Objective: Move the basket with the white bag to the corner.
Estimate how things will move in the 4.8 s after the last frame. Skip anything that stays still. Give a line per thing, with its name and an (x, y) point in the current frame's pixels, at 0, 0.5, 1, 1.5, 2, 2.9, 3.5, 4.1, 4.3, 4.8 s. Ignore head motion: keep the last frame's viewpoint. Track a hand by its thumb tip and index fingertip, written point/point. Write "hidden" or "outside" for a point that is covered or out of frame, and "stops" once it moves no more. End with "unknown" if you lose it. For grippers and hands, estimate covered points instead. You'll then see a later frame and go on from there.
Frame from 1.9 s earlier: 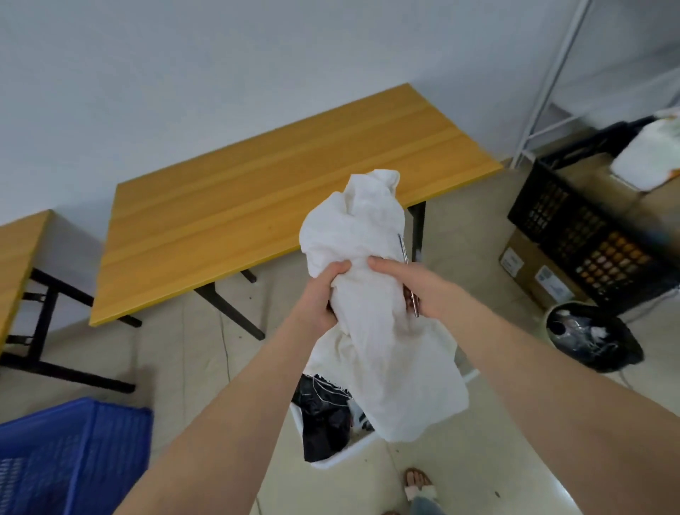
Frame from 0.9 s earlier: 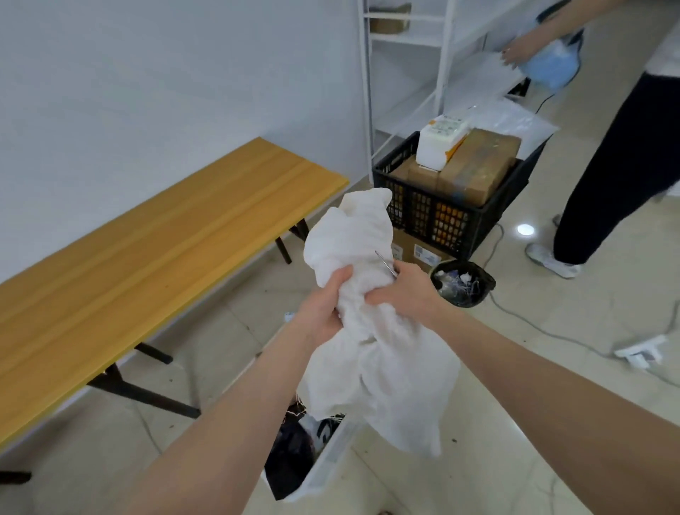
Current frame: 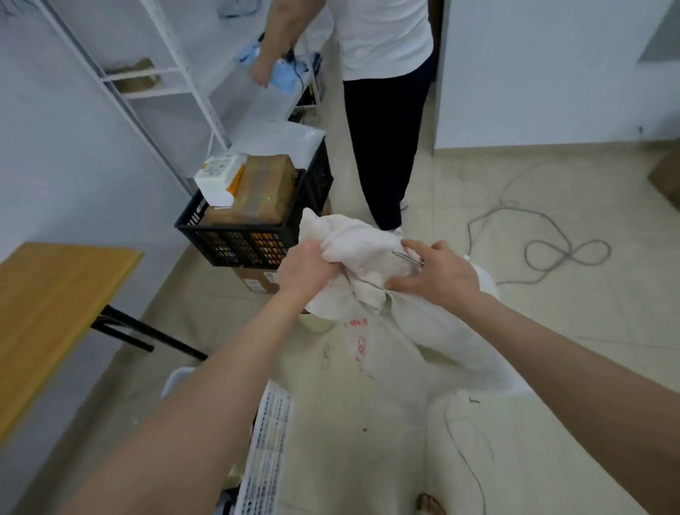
white woven bag: (388, 303) (490, 277) (552, 229) (624, 203) outside outside (668, 28) (616, 77) (606, 98) (589, 153)
silver pen: (409, 259) (517, 225) (592, 173) outside outside outside outside (652, 70) (636, 81) (592, 135)
left hand: (340, 255)/(331, 260) (460, 226)/(450, 228) (535, 179)/(524, 176) (600, 156)/(594, 149) (668, 119)/(653, 118) (675, 23)/outside (675, 10)/(674, 4) (628, 57)/(626, 53) (614, 84)/(612, 83) (585, 141)/(578, 141)
right hand: (384, 281)/(401, 239) (500, 242)/(511, 249) (572, 189)/(578, 194) (657, 161)/(664, 165) outside outside outside (648, 65)/(640, 71) (640, 79)/(635, 79) (595, 134)/(588, 136)

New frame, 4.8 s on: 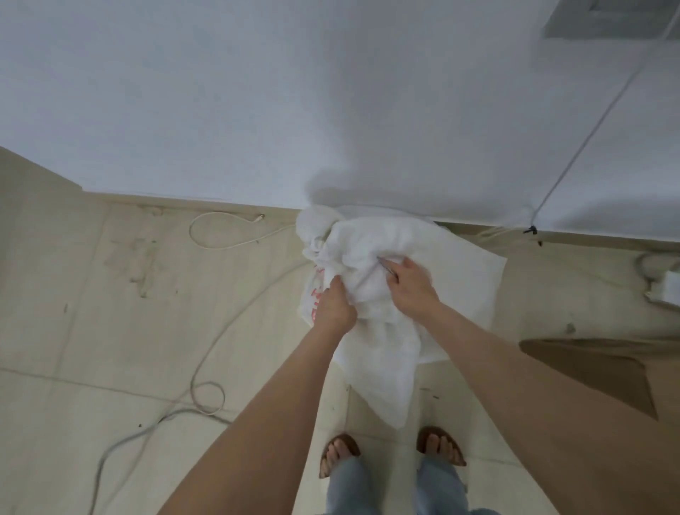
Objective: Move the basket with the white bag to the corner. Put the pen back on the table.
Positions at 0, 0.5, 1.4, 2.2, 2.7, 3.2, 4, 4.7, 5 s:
silver pen: (387, 267) (392, 263) (218, 308) hidden hidden hidden hidden hidden hidden
left hand: (348, 304)/(344, 281) (347, 300)/(346, 282) outside/(30, 398) unknown
right hand: (389, 271)/(380, 258) (389, 266)/(384, 258) (255, 376)/(239, 407) unknown

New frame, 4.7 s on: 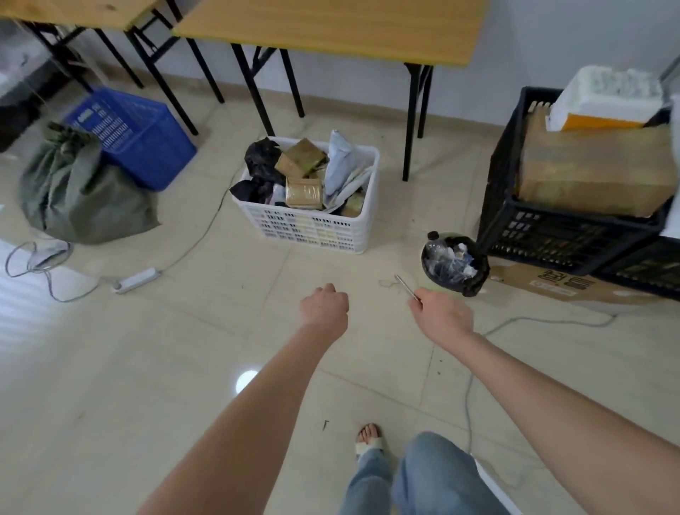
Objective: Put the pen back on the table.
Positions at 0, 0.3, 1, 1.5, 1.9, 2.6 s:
silver pen: (408, 289) (395, 219) (388, 72) (399, 16) (419, 14) (425, 36)
left hand: (335, 307)/(343, 301) (329, 230)/(336, 228) (340, 74)/(345, 78) (353, 14)/(359, 14) (375, 12)/(380, 12) (382, 26)/(386, 26)
right hand: (416, 293)/(421, 304) (401, 220)/(405, 229) (390, 75)/(391, 86) (399, 16)/(400, 28) (417, 17)/(418, 25) (424, 34)/(430, 34)

